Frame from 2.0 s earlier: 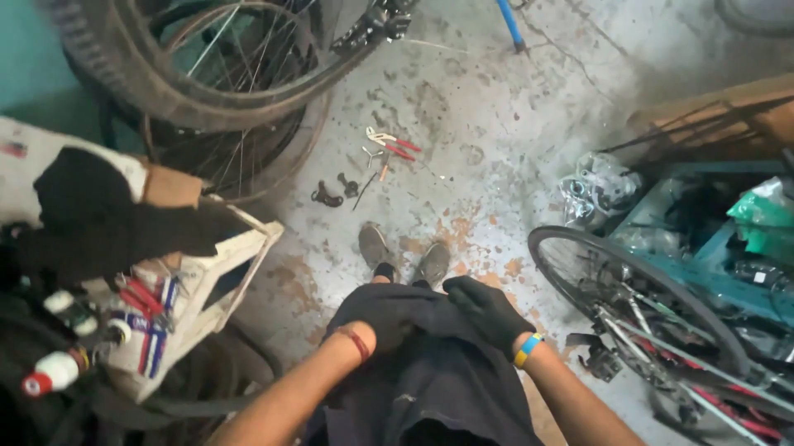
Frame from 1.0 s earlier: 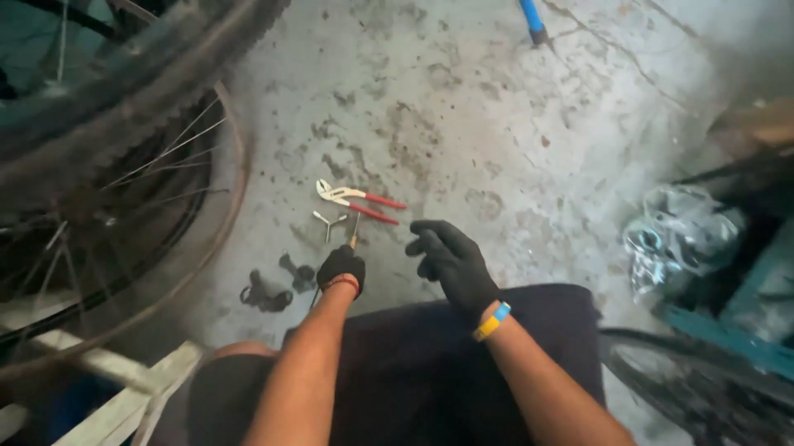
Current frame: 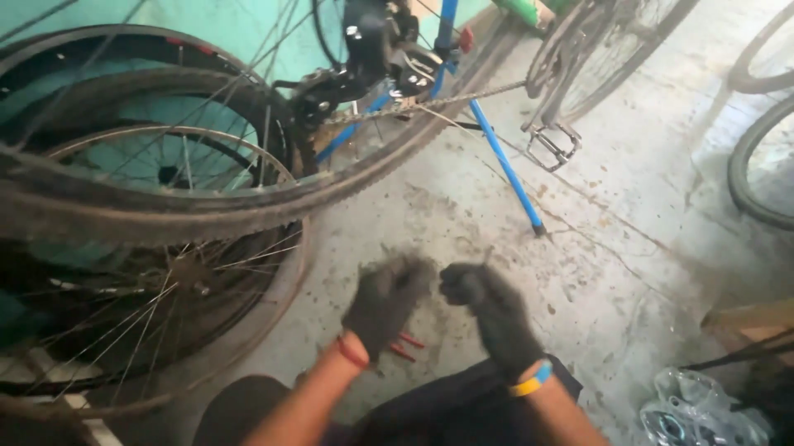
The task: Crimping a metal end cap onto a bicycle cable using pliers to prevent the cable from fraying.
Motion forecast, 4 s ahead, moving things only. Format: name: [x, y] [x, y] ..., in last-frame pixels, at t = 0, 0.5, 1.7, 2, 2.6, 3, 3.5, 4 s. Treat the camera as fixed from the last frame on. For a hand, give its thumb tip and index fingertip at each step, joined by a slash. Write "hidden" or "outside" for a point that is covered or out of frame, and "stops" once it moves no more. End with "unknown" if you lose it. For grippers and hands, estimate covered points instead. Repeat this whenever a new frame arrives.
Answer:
wooden-handled screwdriver: [420, 319] [457, 288] [384, 330] [374, 335] [416, 346] [436, 321] [481, 220] [484, 223]
Y-shaped metal socket wrench: [353, 347] [353, 347] [353, 347] [353, 347] [350, 347] [394, 329] [423, 233] [416, 238]
left hand: [432, 272]/[431, 283] [377, 115]/[381, 91] [388, 369]/[385, 357] [427, 438]/[422, 431] [368, 351]/[365, 355] [396, 332]/[404, 334] [415, 259]/[414, 222] [411, 244]/[409, 219]
right hand: [464, 285]/[445, 276] [447, 297]/[429, 293] [440, 266]/[437, 265] [361, 352]/[365, 350] [412, 362]/[404, 358] [419, 326]/[418, 322] [438, 228]/[426, 227] [436, 234]/[424, 231]

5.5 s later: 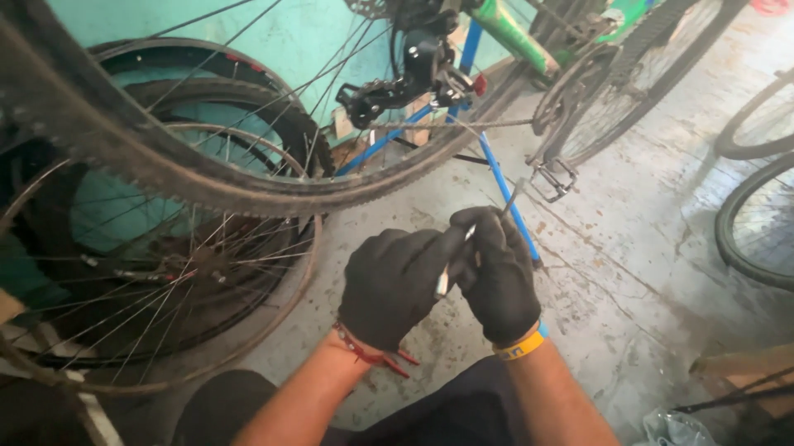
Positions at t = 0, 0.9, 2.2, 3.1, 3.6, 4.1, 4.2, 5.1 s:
wooden-handled screwdriver: [505, 211] [479, 229] [478, 256] [495, 255] [499, 252] [490, 254] [489, 250] [481, 260]
Y-shaped metal socket wrench: [450, 260] [414, 150] [436, 140] [422, 137] [418, 164] [441, 148] [442, 146] [444, 141]
left hand: [457, 255]/[459, 232] [433, 142]/[411, 155] [447, 120]/[434, 130] [431, 114]/[452, 132] [422, 131]/[453, 157] [442, 126]/[425, 151] [444, 126]/[425, 149] [447, 123]/[433, 142]
right hand: [478, 220]/[452, 219] [466, 220]/[446, 211] [466, 251]/[449, 242] [480, 251]/[464, 242] [485, 244]/[468, 245] [475, 246]/[458, 248] [475, 244]/[458, 245] [466, 255]/[449, 254]

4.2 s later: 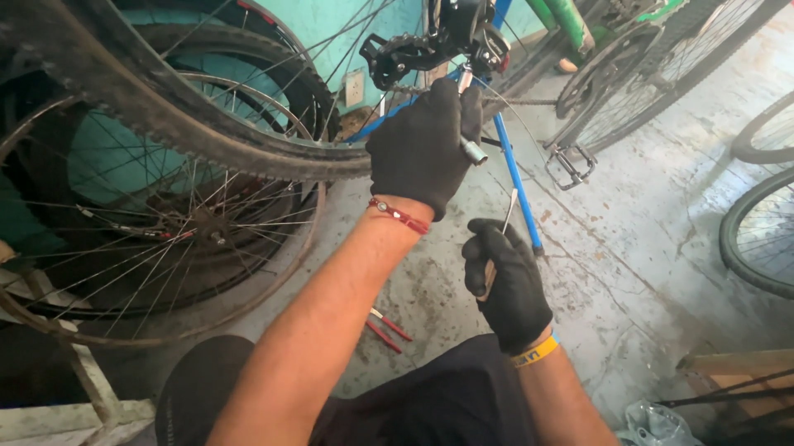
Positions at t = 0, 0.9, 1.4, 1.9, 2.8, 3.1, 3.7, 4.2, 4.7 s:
wooden-handled screwdriver: [501, 235] [491, 245] [490, 218] [532, 161] [551, 90] [559, 62] [559, 72] [570, 54] [591, 63]
Y-shaped metal socket wrench: [466, 120] [470, 115] [426, 266] [461, 211] [493, 138] [506, 122] [497, 143] [497, 116] [490, 119]
left hand: [472, 99]/[447, 122] [475, 96]/[455, 116] [457, 247]/[437, 249] [495, 168]/[509, 185] [525, 103]/[538, 109] [527, 97]/[536, 103] [522, 117]/[526, 121] [538, 95]/[547, 92] [522, 93]/[534, 97]
right hand: [487, 228]/[469, 228] [477, 239]/[459, 236] [484, 232]/[484, 208] [560, 177]/[545, 174] [577, 92]/[567, 87] [584, 74]/[570, 65] [583, 79]/[566, 67] [593, 39]/[582, 45] [630, 33]/[600, 77]

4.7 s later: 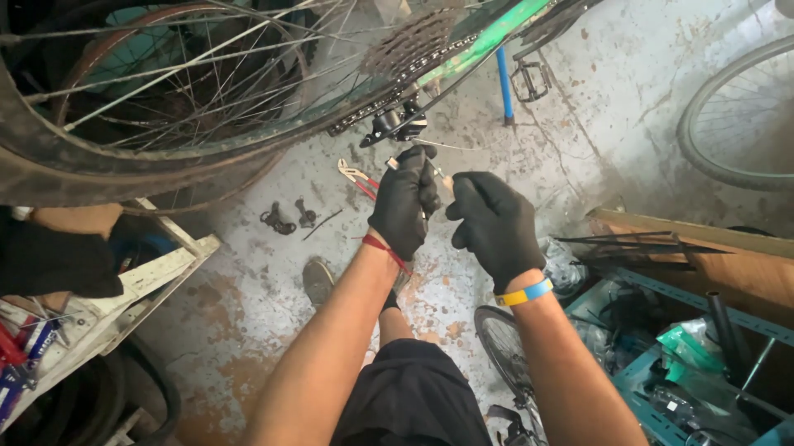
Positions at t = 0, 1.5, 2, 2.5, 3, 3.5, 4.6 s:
wooden-handled screwdriver: [445, 181] [439, 173] [438, 164] [441, 162] [437, 165] hidden hidden
Y-shaped metal socket wrench: [402, 170] [394, 161] [386, 157] hidden hidden hidden hidden
left hand: [426, 151]/[435, 150] [425, 138]/[430, 146] [414, 140]/[413, 157] [410, 143]/[410, 161] [422, 174]/[419, 176] [420, 182]/[425, 181] [428, 178]/[435, 175]
right hand: [461, 180]/[457, 177] [450, 170]/[448, 179] [447, 173]/[455, 176] [448, 168]/[462, 173] [439, 167]/[452, 170] [453, 185]/[458, 177] [458, 183]/[460, 176]

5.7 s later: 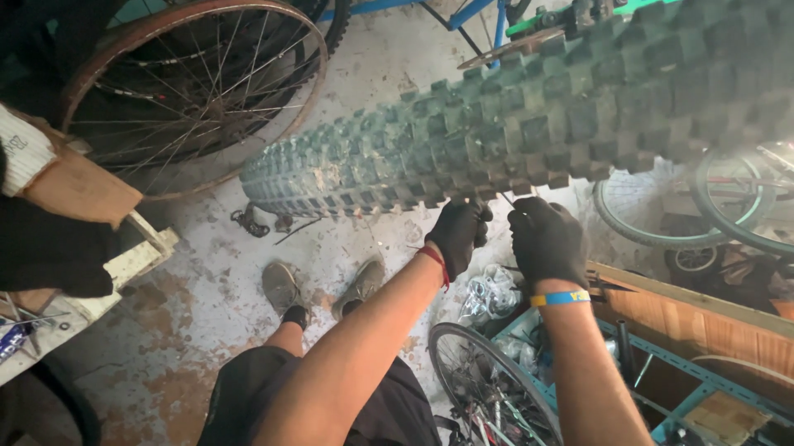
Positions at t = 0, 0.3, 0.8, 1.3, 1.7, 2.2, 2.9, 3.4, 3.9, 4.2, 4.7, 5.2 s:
wooden-handled screwdriver: [510, 202] [509, 202] [521, 252] [551, 228] [559, 197] [532, 198] [532, 216] [566, 216] [550, 212] [536, 214] [542, 213] [517, 232]
Y-shaped metal socket wrench: hidden hidden [504, 250] [539, 202] [549, 173] [520, 176] [514, 196] [550, 194] [536, 192] [521, 196] [523, 195] [471, 210]
metal bicycle pedal with crank: [527, 140] [527, 140] [527, 140] [527, 140] [518, 140] [501, 148] [526, 152] [621, 132] [580, 119] [508, 145] [518, 152] [513, 151]
rear bicycle wheel with knobby tire: [509, 130] [509, 130] [509, 130] [509, 130] [509, 130] [360, 75] [419, 57] [438, 73] [336, 75] [306, 75] [419, 75] [458, 56]
left hand: [489, 210]/[490, 218] [491, 197]/[492, 212] [536, 251]/[530, 259] [562, 203]/[553, 211] [565, 172]/[560, 184] [535, 172]/[531, 183] [528, 189]/[526, 199] [565, 185]/[565, 198] [547, 184]/[551, 196] [532, 187]/[535, 198] [539, 185]/[539, 196] [498, 202]/[492, 196]
right hand: [518, 216]/[518, 204] [514, 216]/[517, 203] [523, 271]/[541, 246] [533, 169]/[531, 165] [516, 147]/[521, 140] [503, 152]/[500, 152] [526, 161]/[517, 159] [621, 133]/[631, 136] [574, 133]/[584, 121] [496, 158]/[507, 134] [530, 165]/[528, 159] [523, 243]/[521, 223]

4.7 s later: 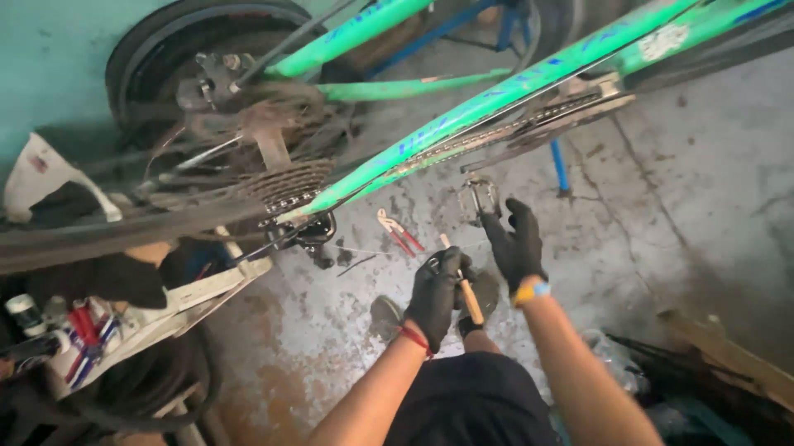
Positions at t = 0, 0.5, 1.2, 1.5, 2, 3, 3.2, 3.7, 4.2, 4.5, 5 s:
wooden-handled screwdriver: [465, 287] [362, 314] [306, 301] [306, 296] [316, 290] [303, 292] [301, 295] [302, 293] [356, 320] [418, 315] [492, 288]
Y-shaped metal socket wrench: [435, 263] [318, 282] [316, 261] [319, 256] [311, 258] [298, 256] [295, 255] [308, 255] [338, 276] [413, 270] [476, 247]
metal bicycle pedal with crank: [480, 202] [473, 200] [473, 200] [473, 200] [473, 200] [473, 200] [473, 200] [473, 200] [473, 200] [473, 200] [588, 178]
rear bicycle wheel with knobby tire: [270, 149] [174, 153] [174, 153] [174, 153] [174, 153] [174, 153] [174, 153] [174, 153] [174, 153] [174, 153] [279, 136]
left hand: [458, 251]/[469, 264] [341, 277]/[352, 267] [328, 259]/[342, 244] [332, 251]/[347, 247] [322, 252]/[337, 254] [308, 245]/[326, 258] [306, 245]/[322, 259] [318, 251]/[335, 249] [355, 281]/[370, 285] [436, 276]/[440, 285] [502, 249]/[503, 260]
right hand: [483, 219]/[501, 208] [350, 331]/[364, 304] [302, 315]/[320, 301] [301, 311]/[321, 299] [309, 314]/[328, 295] [300, 310]/[318, 290] [302, 314]/[306, 286] [303, 312]/[309, 290] [392, 297]/[410, 280] [472, 220]/[508, 217] [577, 188]/[576, 193]

